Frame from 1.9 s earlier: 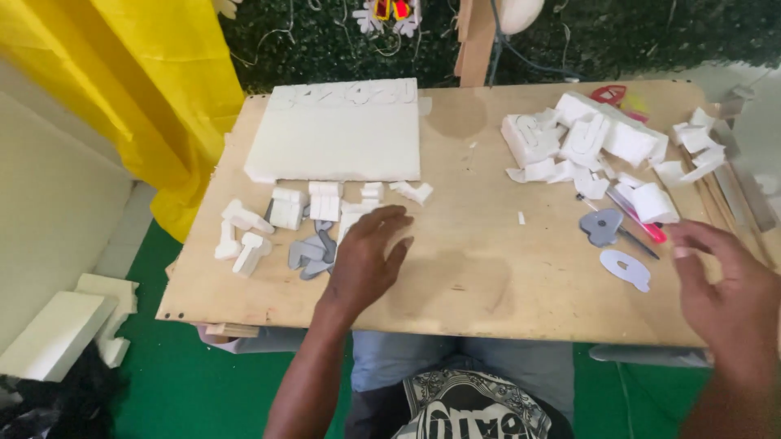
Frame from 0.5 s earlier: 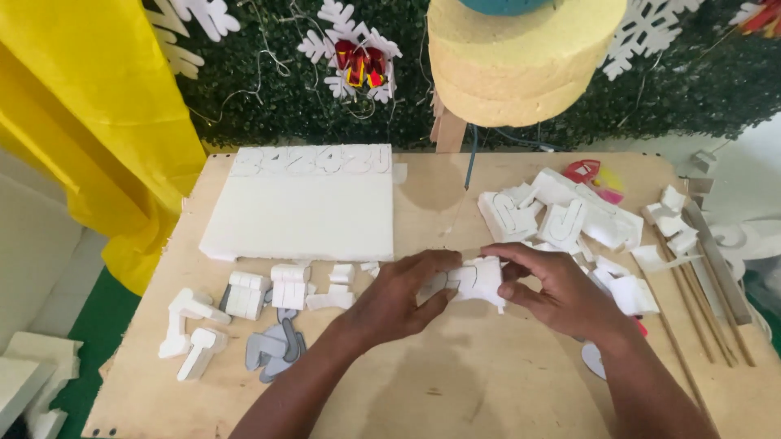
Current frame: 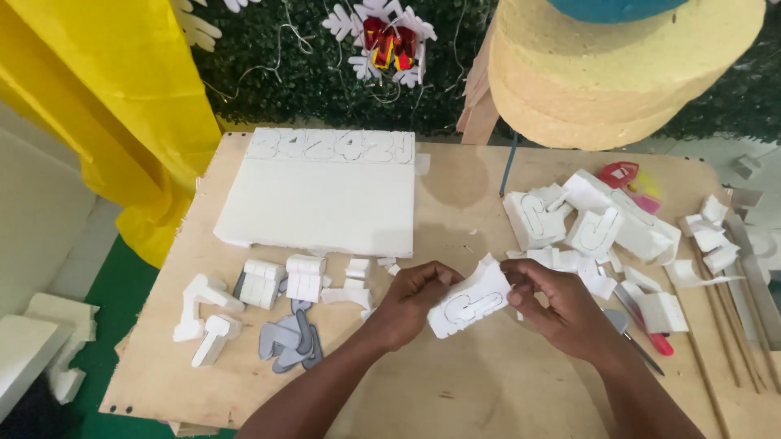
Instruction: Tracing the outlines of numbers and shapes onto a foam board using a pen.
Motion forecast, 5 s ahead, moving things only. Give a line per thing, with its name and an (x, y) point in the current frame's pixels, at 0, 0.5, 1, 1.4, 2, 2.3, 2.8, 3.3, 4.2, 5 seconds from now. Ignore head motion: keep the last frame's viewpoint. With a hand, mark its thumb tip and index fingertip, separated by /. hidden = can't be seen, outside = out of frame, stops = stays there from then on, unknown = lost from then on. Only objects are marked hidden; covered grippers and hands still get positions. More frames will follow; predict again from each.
small white foam block with traced J outline: (470, 300) (476, 316) (466, 311) (474, 302) (479, 281) (480, 267) (485, 263) stops
left hand: (449, 276)/(463, 289) (444, 283)/(448, 272) (439, 287)/(454, 268) (435, 288)/(448, 274) (442, 293)/(449, 278) (444, 292)/(450, 273) (447, 297)/(454, 272) stops
right hand: (509, 293)/(498, 279) (497, 296)/(482, 272) (473, 354)/(487, 311) (493, 338)/(487, 299) (499, 301)/(493, 280) (504, 284)/(499, 263) (508, 281)/(505, 259) stops

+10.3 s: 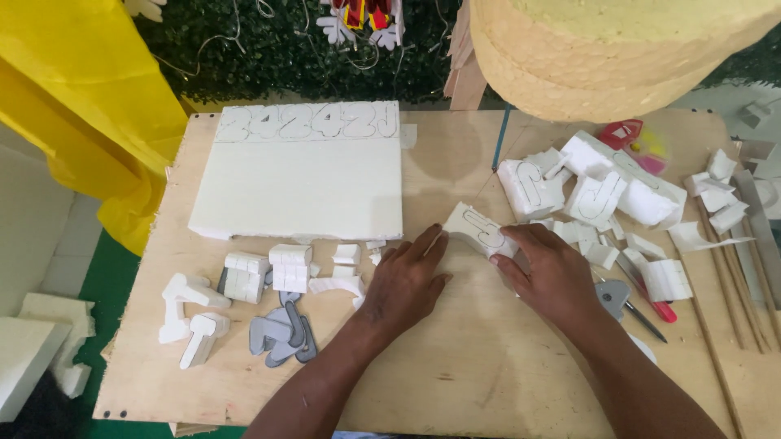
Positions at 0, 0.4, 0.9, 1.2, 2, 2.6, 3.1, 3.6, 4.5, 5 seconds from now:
small white foam block with traced J outline: (480, 230) (480, 233) (473, 237) (471, 238) (465, 239) stops
left hand: (440, 277)/(445, 238) (443, 278)/(449, 241) (457, 289)/(463, 254) (471, 300)/(469, 255) (456, 280)/(457, 247) stops
right hand: (499, 256)/(506, 230) (503, 263)/(502, 231) (493, 276)/(496, 242) (486, 279)/(493, 246) (484, 279)/(483, 250) (483, 279)/(481, 251) (484, 279)/(481, 251) (483, 278)/(481, 252) (483, 277)/(482, 250) (487, 273)/(480, 252)

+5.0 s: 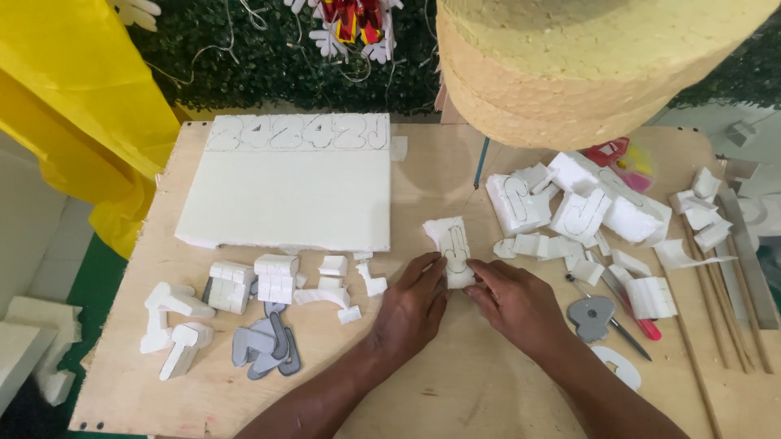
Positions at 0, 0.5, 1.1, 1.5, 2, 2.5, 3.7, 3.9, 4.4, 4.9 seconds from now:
left hand: (444, 288)/(444, 259) (442, 288)/(443, 258) (441, 287)/(443, 257) (442, 285)/(444, 257) (442, 284)/(443, 255) (440, 282)/(442, 252) (441, 278)/(442, 249) stops
right hand: (475, 287)/(468, 265) (474, 286)/(467, 264) (475, 286)/(467, 264) (476, 286)/(466, 263) (474, 283)/(466, 261) (472, 280)/(465, 260) (473, 277)/(465, 257) stops

